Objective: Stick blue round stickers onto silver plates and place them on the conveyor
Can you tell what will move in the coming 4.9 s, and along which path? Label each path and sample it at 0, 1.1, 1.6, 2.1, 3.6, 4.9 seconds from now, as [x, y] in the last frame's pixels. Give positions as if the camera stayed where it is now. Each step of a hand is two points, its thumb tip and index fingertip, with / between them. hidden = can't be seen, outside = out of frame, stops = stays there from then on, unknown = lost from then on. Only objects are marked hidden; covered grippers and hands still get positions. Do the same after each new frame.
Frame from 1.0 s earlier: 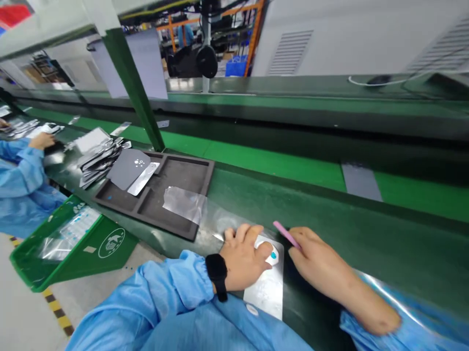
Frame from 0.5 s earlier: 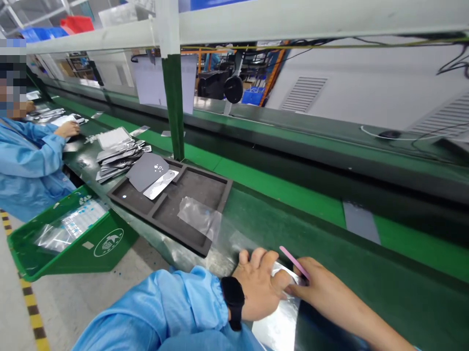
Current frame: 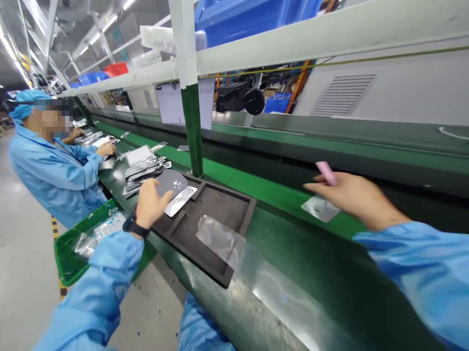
silver plate with blue sticker: [322, 206] [284, 168] stops
pink stick tool: [327, 175] [184, 184] [191, 178] [177, 175] [255, 194] hidden
stack of dark grey plates: [174, 188] [171, 183] [176, 186] [167, 191] [215, 221] [213, 217]
left hand: [171, 194]/[161, 187] [172, 188]/[164, 175] [177, 186]/[172, 178] [180, 175]/[175, 176] [215, 218]/[210, 208] [126, 181]/[120, 179]
right hand: [287, 187]/[291, 189] [178, 192]/[179, 189] [187, 187]/[184, 186] [176, 181]/[177, 176] [237, 199]/[243, 199] unknown

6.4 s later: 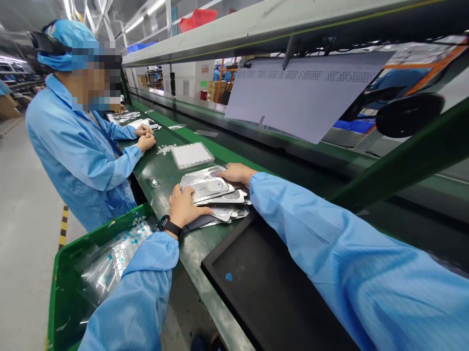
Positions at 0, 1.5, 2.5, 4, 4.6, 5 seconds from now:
large stack of silver plates: [213, 195] [217, 192] [220, 183] [216, 185] [232, 183] [241, 175]
left hand: [211, 212]/[194, 192] [216, 212]/[200, 197] [211, 214]/[198, 192] [191, 180]/[173, 172] [212, 180]/[195, 164] [213, 183]/[198, 157]
right hand: [212, 176]/[222, 177] [224, 188]/[226, 188] [234, 189]/[233, 159] [232, 187]/[223, 154] [246, 190]/[241, 147] [255, 195]/[263, 143]

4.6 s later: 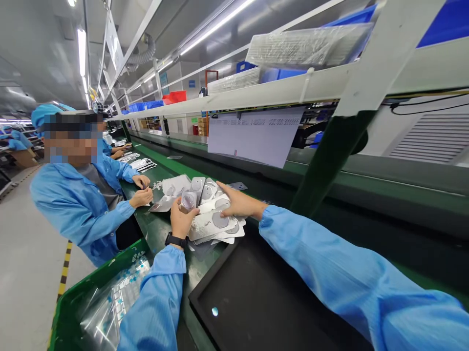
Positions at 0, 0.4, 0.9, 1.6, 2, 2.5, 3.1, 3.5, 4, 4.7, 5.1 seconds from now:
large stack of silver plates: [211, 212] [213, 206] [209, 216] [206, 216] [201, 222] [208, 216] [210, 220] [208, 223] [207, 222] [205, 216] [204, 216]
left hand: [196, 210]/[182, 198] [194, 213]/[180, 194] [192, 222]/[181, 201] [196, 224]/[202, 213] [187, 222]/[176, 208] [200, 229]/[192, 209] [202, 229]/[195, 210] [196, 221]/[192, 210] [194, 218]/[194, 211] [198, 231]/[195, 210] [196, 225]/[194, 213]
right hand: [221, 217]/[214, 182] [227, 220]/[225, 180] [223, 226]/[212, 189] [225, 230]/[219, 207] [222, 226]/[216, 213] [228, 230]/[220, 209] [227, 227]/[219, 214] [224, 233]/[215, 198] [224, 231]/[211, 208] [221, 217]/[209, 210] [223, 218]/[214, 212]

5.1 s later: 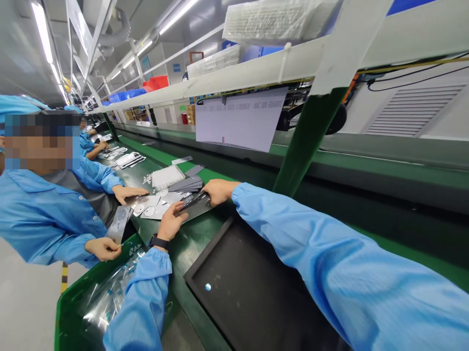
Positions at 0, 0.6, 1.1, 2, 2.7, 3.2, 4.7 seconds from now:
large stack of silver plates: [194, 206] [199, 205] [235, 243] [236, 264] [236, 264] [251, 264] [256, 260]
left hand: [187, 215]/[185, 203] [191, 215]/[191, 207] [227, 268]/[222, 245] [222, 253]/[221, 248] [218, 254]/[222, 240] [233, 273]/[227, 237] [232, 266]/[214, 245]
right hand: [212, 206]/[204, 201] [216, 206]/[207, 198] [271, 249]/[248, 236] [256, 281]/[232, 225] [245, 277]/[226, 219] [252, 233]/[241, 230] [250, 224]/[239, 228]

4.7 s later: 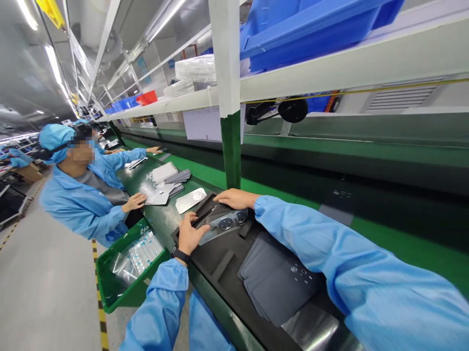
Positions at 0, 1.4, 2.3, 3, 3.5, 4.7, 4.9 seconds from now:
large stack of silver plates: [222, 222] [220, 228] [218, 232] [213, 233] [215, 227] [218, 228] [223, 234]
single silver plate: [191, 200] [191, 200] [181, 197] [201, 220] hidden hidden hidden
left hand: [208, 228]/[197, 216] [208, 231]/[203, 222] [165, 220]/[165, 219] [167, 221]/[168, 220] [186, 227]/[186, 223] [180, 235]/[185, 226] [180, 235]/[184, 227]
right hand: [221, 200]/[215, 204] [204, 213]/[196, 202] [196, 199]/[189, 191] [223, 238]/[207, 227] [226, 233]/[209, 221] [228, 238]/[202, 222] [202, 215]/[197, 208]

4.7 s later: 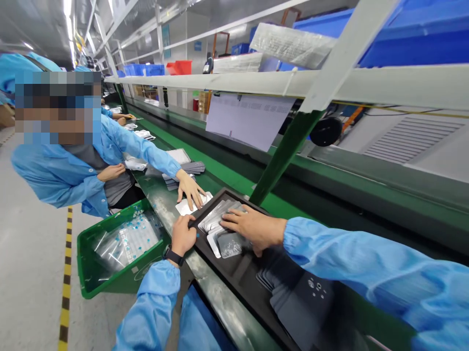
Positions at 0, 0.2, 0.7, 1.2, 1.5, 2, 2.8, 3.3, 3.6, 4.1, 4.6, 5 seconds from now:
stack of grey plates: [190, 169] [190, 169] [187, 169] [184, 170] [179, 175] [181, 179] [186, 179] [189, 183] [186, 193] [168, 185] [189, 192] [189, 194]
left hand: [189, 229]/[195, 221] [188, 229]/[195, 221] [172, 199]/[166, 192] [178, 187]/[167, 178] [179, 188]/[169, 175] [178, 188]/[171, 176] [171, 186]/[168, 175] [182, 203]/[175, 183] [182, 202]/[173, 186] [172, 193]/[154, 181] [185, 202]/[177, 189] [188, 201]/[180, 189]
right hand: [246, 245]/[217, 221] [219, 213]/[212, 204] unknown

